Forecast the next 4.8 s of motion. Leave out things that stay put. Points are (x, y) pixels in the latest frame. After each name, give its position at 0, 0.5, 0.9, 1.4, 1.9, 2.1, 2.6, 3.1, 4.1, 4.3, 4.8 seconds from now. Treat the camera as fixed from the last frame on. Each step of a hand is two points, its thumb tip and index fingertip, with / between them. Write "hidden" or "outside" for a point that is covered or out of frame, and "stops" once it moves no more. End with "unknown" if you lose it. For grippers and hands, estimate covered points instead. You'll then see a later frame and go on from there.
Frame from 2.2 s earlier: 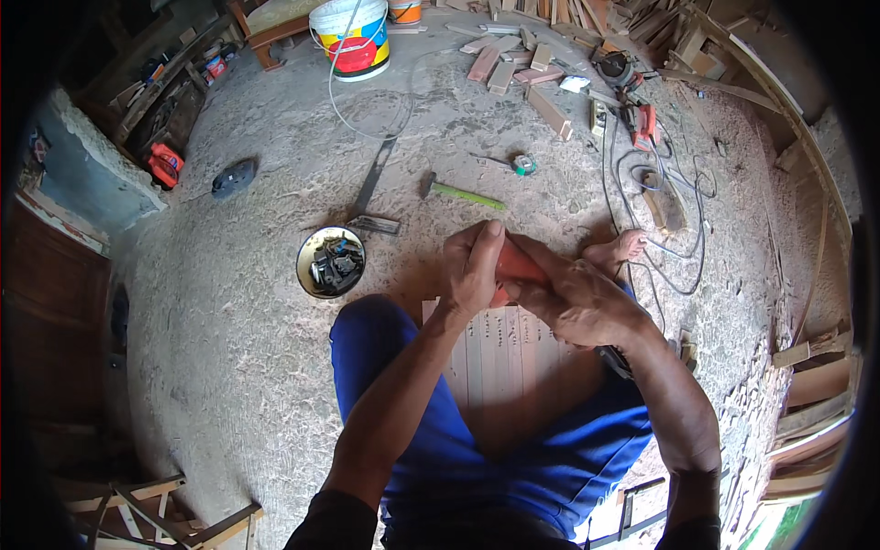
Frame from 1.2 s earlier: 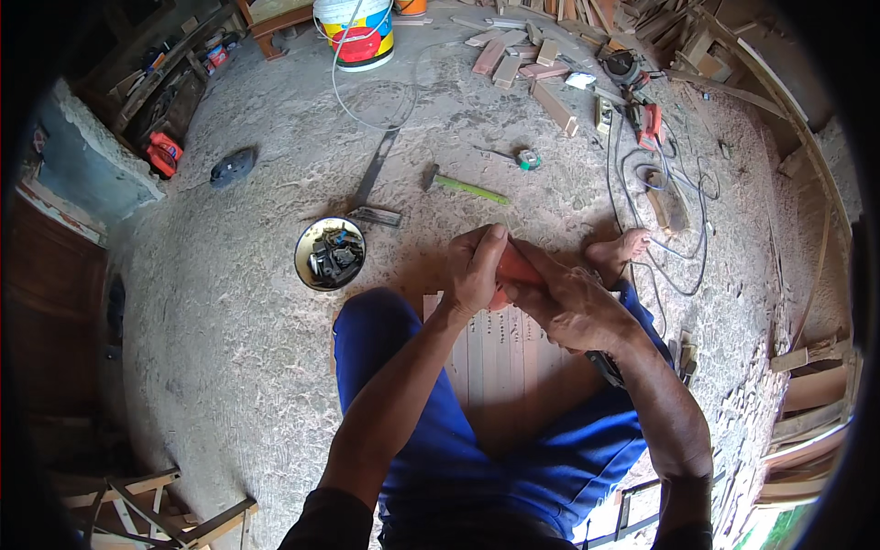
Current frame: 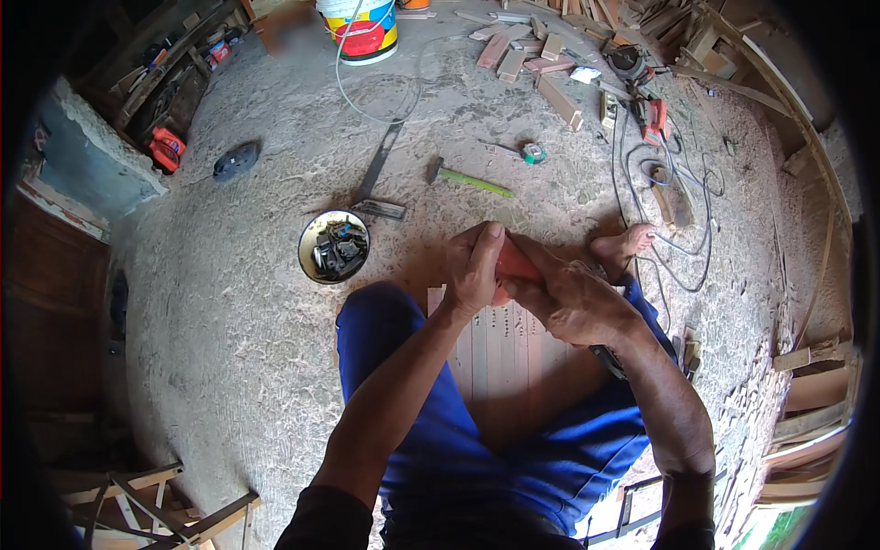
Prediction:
red electric drill: (516, 267) (525, 285) (522, 283) (523, 290) (520, 296) (516, 292) (515, 283) (512, 271) (505, 280) (529, 278) (510, 310)
left hand: (495, 223)/(499, 257) (511, 244)/(514, 271) (505, 236)/(512, 268) (506, 246)/(514, 272) (499, 252)/(517, 263) (496, 250)/(514, 263) (492, 239)/(508, 258) (494, 227)/(498, 255) (485, 240)/(492, 265) (506, 228)/(510, 260) (490, 263)/(498, 293)
right hand: (517, 288)/(512, 233) (524, 305)/(525, 251) (520, 308)/(526, 249) (520, 315)/(529, 255) (518, 322)/(526, 262) (514, 317)/(523, 260) (513, 306)/(518, 251) (511, 290)/(509, 244) (505, 303)/(509, 259) (525, 307)/(523, 249) (509, 344)/(509, 285)

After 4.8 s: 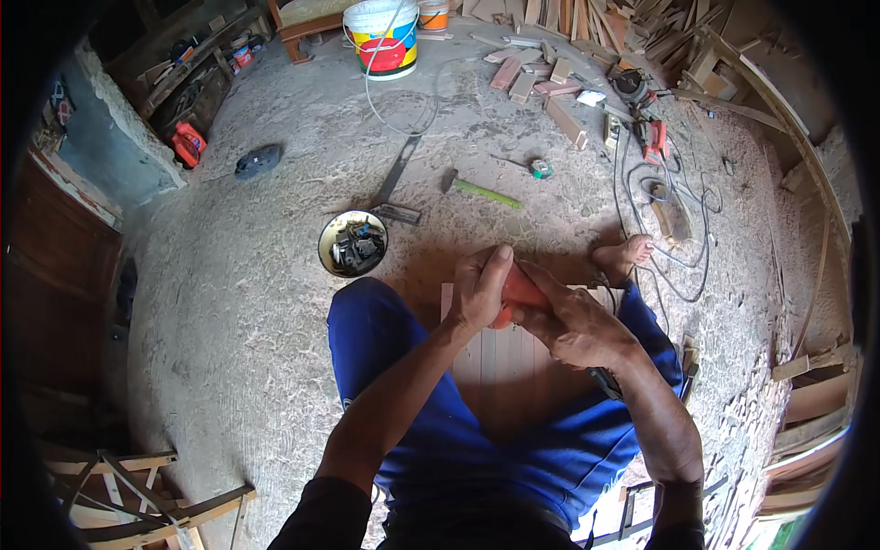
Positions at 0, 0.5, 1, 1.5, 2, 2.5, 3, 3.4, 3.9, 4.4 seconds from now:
red electric drill: (521, 290) (519, 293) (519, 292) (516, 292) (511, 299) (509, 303) stops
left hand: (504, 250)/(510, 279) (503, 251)/(509, 280) (504, 251)/(511, 283) (503, 251)/(508, 282) (494, 258)/(502, 287) (492, 265)/(505, 284) (489, 267)/(505, 287) stops
right hand: (521, 316)/(521, 266) (519, 315)/(518, 264) (519, 313)/(520, 265) (519, 317)/(519, 273) (514, 323)/(513, 271) (508, 325)/(508, 273) stops

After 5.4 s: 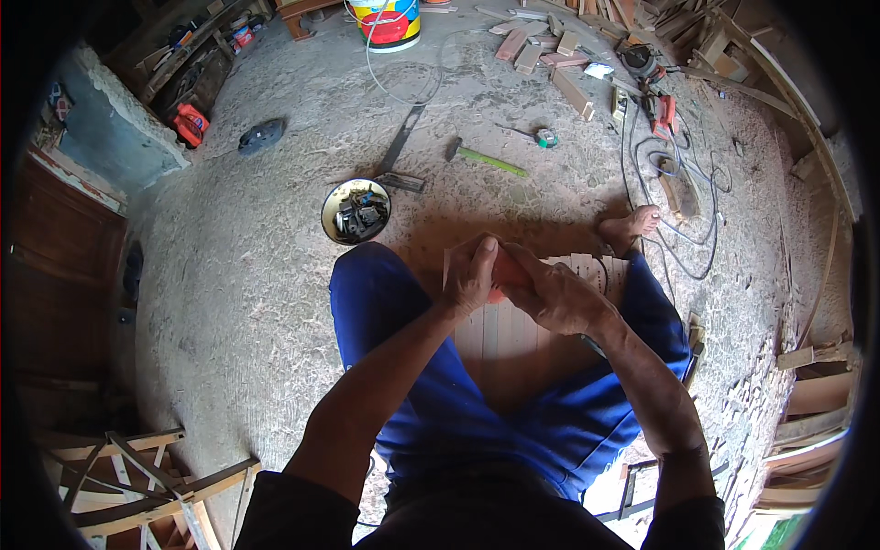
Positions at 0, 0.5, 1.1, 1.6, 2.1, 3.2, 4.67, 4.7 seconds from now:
red electric drill: (509, 272) (509, 273) (513, 263) (529, 242) (522, 242) (522, 244) (511, 262) (511, 262)
left hand: (490, 240)/(503, 249) (490, 239)/(503, 253) (490, 224)/(501, 249) (512, 195)/(519, 226) (504, 203)/(513, 235) (506, 204)/(512, 233) (496, 224)/(503, 248) (496, 224)/(503, 248)
right hand: (511, 293)/(506, 241) (510, 294)/(504, 243) (513, 286)/(506, 231) (532, 264)/(529, 214) (520, 262)/(515, 212) (522, 262)/(516, 211) (509, 280)/(508, 233) (509, 280)/(508, 234)

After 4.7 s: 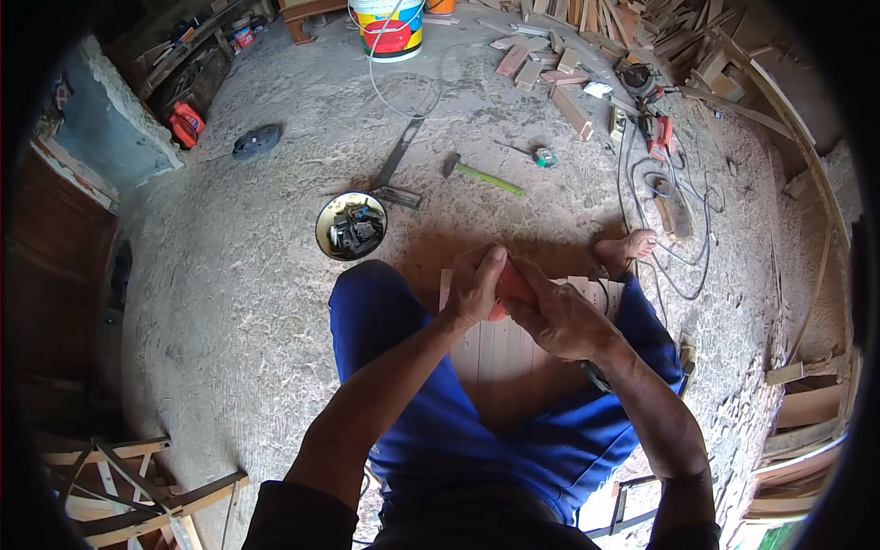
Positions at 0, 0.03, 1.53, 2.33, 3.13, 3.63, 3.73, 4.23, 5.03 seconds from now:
red electric drill: (513, 287) (512, 288) (528, 269) (525, 268) (521, 271) (516, 276) (512, 276) stops
left hand: (499, 248)/(504, 272) (498, 248)/(504, 272) (511, 224)/(518, 255) (508, 224)/(514, 254) (505, 229)/(508, 259) (504, 237)/(503, 264) (499, 238)/(499, 266) stops
right hand: (511, 307)/(511, 259) (511, 307)/(511, 260) (529, 288)/(527, 238) (528, 288)/(527, 242) (520, 292)/(524, 247) (517, 294)/(520, 241) (512, 298)/(518, 254) (507, 296)/(511, 250) (509, 299)/(510, 257)

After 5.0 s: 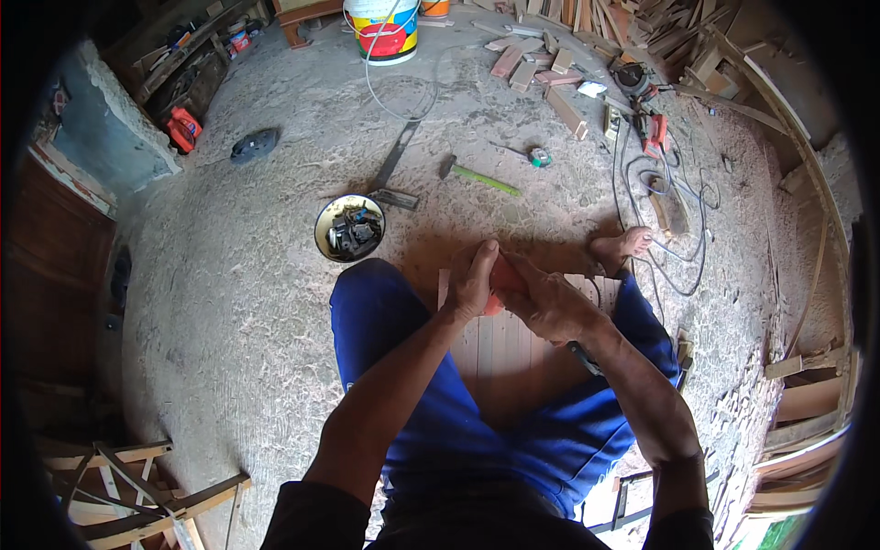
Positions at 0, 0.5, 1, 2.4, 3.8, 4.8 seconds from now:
red electric drill: (505, 279) (524, 250) (519, 262) (510, 263) (507, 276) (506, 279)
left hand: (492, 242)/(496, 269) (505, 202)/(511, 238) (504, 219)/(509, 251) (496, 222)/(500, 252) (492, 239)/(495, 267) (494, 243)/(498, 267)
right hand: (507, 297)/(507, 256) (524, 272)/(524, 222) (521, 280)/(521, 241) (513, 283)/(509, 241) (504, 293)/(508, 245) (509, 298)/(509, 255)

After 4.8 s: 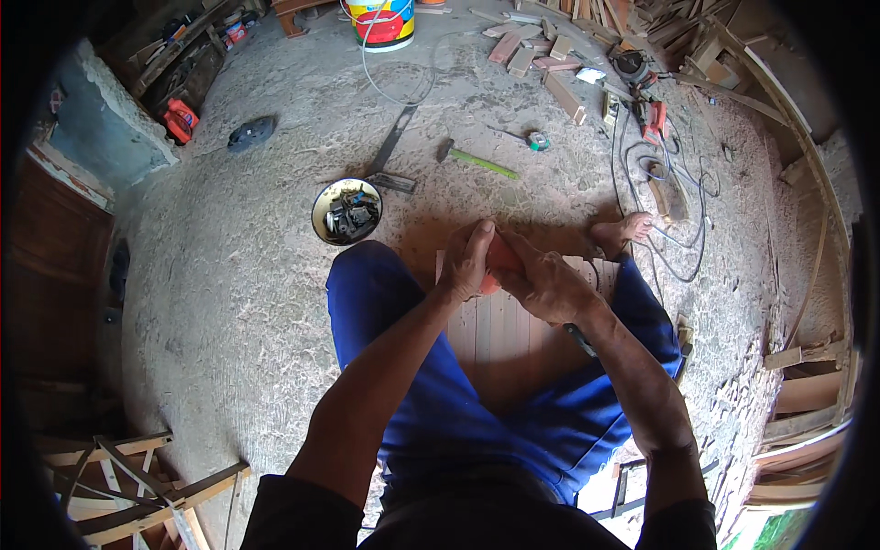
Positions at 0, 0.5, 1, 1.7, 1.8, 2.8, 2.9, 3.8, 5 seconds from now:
red electric drill: (502, 257) (502, 254) (550, 242) (544, 268) (546, 266) (534, 235) (525, 236) (510, 234) (497, 233)
left hand: (489, 221)/(493, 246) (485, 217)/(492, 242) (542, 190)/(537, 211) (414, 193)/(426, 191) (467, 250)/(472, 241) (514, 212)/(528, 212) (502, 205)/(517, 219) (494, 196)/(506, 223) (474, 200)/(486, 227)
right hand: (505, 276)/(504, 233) (505, 274)/(504, 230) (542, 275)/(554, 206) (554, 298)/(570, 271) (557, 297)/(575, 270) (546, 261)/(548, 217) (529, 254)/(530, 214) (513, 245)/(518, 216) (499, 239)/(501, 219)

